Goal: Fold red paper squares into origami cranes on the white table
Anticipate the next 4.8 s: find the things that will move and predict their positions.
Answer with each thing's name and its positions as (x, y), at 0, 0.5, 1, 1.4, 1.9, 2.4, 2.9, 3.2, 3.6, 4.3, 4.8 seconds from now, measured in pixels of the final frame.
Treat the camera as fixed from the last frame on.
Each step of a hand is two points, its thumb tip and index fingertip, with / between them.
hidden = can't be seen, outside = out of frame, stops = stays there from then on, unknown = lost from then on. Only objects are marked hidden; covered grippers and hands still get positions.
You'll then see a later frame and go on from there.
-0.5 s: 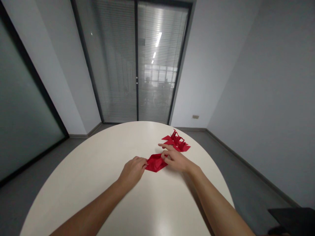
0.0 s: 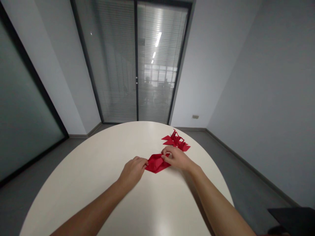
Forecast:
partly folded red origami paper: (156, 163) (155, 164) (154, 164) (154, 163) (151, 159) (149, 160) stops
left hand: (144, 166)/(149, 166) (143, 167)/(149, 166) (144, 167)/(149, 167) (143, 166)/(147, 165) (144, 165)/(146, 163) (144, 163)/(143, 160) (142, 165)/(148, 157) stops

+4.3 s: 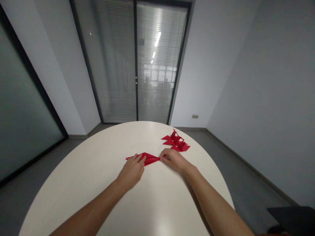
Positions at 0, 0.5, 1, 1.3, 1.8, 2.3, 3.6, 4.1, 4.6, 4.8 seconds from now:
left hand: (143, 164)/(146, 157) (142, 165)/(146, 158) (143, 166)/(147, 158) (145, 167)/(148, 158) (143, 165)/(148, 158) (145, 166)/(149, 161) (141, 160)/(142, 163) (140, 163)/(145, 164) stops
right hand: (163, 158)/(161, 160) (163, 158)/(161, 160) (164, 160)/(159, 163) (156, 161)/(151, 154) (149, 169)/(151, 153) (150, 166)/(148, 155) (156, 163)/(152, 162) (156, 164)/(151, 164) (155, 169)/(152, 172) (155, 167)/(148, 168)

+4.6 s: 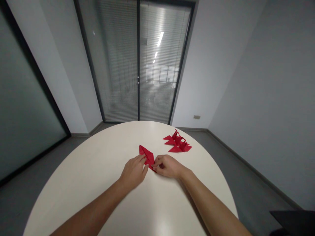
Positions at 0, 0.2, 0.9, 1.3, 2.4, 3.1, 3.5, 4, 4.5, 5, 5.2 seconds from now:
partly folded red origami paper: (149, 158) (148, 159) (149, 163) (149, 163) (152, 164) (153, 163) (150, 157) (149, 153) (149, 153) (149, 156) (149, 158)
left hand: (147, 164)/(148, 161) (146, 164)/(147, 162) (147, 176)/(151, 161) (149, 174)/(151, 163) (149, 168)/(154, 166) (150, 171)/(157, 167) (148, 167)/(152, 162) (151, 170)/(151, 158) (148, 171)/(151, 157) (148, 172)/(153, 161) (146, 171)/(153, 163)
right hand: (156, 169)/(153, 171) (156, 167)/(149, 168) (158, 167)/(148, 166) (156, 168)/(149, 168) (154, 161)/(152, 161) (158, 159)/(152, 159) (153, 164)/(149, 161) (150, 170)/(148, 156) (149, 170)/(148, 156) (152, 165)/(150, 155) (152, 165)/(150, 155)

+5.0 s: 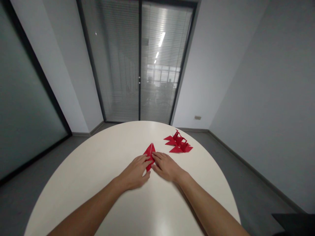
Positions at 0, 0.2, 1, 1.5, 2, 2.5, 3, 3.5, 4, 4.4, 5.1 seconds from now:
partly folded red origami paper: (150, 156) (150, 158) (151, 160) (150, 162) (149, 163) (149, 165) (149, 165) (149, 165) (149, 166) (149, 159) (151, 158)
left hand: (148, 172)/(154, 162) (147, 171)/(153, 163) (146, 169)/(153, 166) (146, 166)/(150, 164) (147, 164)/(151, 163) (147, 163)/(148, 166) (147, 160)/(149, 162) (147, 161)/(149, 163) (146, 163)/(150, 162) (145, 160)/(147, 161) (148, 163)/(149, 164)
right hand: (152, 165)/(151, 156) (153, 165)/(151, 156) (155, 176)/(150, 158) (158, 171)/(148, 165) (155, 167)/(150, 168) (156, 167)/(153, 168) (154, 163)/(152, 164) (152, 163)/(152, 163) (153, 164)/(152, 162) (152, 159)/(153, 157) (153, 161)/(152, 159)

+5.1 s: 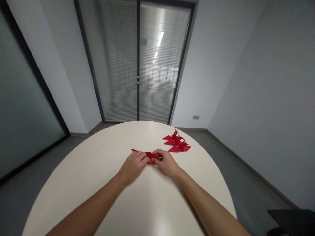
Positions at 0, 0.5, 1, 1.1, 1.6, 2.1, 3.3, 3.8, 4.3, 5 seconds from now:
left hand: (147, 162)/(148, 163) (148, 165)/(148, 165) (146, 165)/(148, 166) (146, 166)/(148, 166) (147, 162)/(147, 164) (147, 161)/(146, 162) (147, 167)/(150, 166) (145, 166)/(150, 168) (148, 169)/(149, 170) (149, 167)/(155, 165)
right hand: (152, 160)/(151, 158) (152, 163)/(151, 161) (152, 166)/(150, 166) (153, 167)/(151, 167) (159, 165)/(158, 167) (165, 168)/(164, 170) (161, 167)/(152, 163) (157, 168)/(152, 167) (155, 166)/(153, 167) (157, 162)/(154, 163)

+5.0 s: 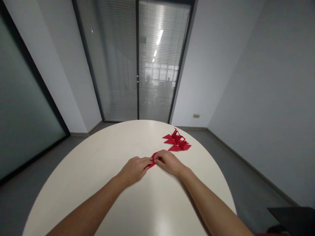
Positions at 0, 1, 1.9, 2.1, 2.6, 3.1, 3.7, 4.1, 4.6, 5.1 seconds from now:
partly folded red origami paper: (153, 161) (153, 160) (152, 161) (152, 161) (151, 161) (151, 157) (152, 155) (149, 160) (150, 169) (148, 169)
left hand: (149, 166)/(154, 164) (150, 168)/(155, 167) (147, 164)/(151, 165) (147, 165)/(151, 168) (142, 167)/(146, 168) (143, 170)/(146, 172) (146, 161)/(152, 159) (147, 166)/(148, 158) (146, 166)/(148, 156) (142, 171)/(151, 166)
right hand: (157, 161)/(154, 162) (154, 162)/(150, 157) (156, 161)/(155, 163) (157, 163)/(155, 165) (156, 163)/(153, 165) (151, 162)/(152, 162) (149, 166)/(149, 154) (150, 169)/(146, 161) (159, 167)/(146, 167) (157, 170)/(147, 167)

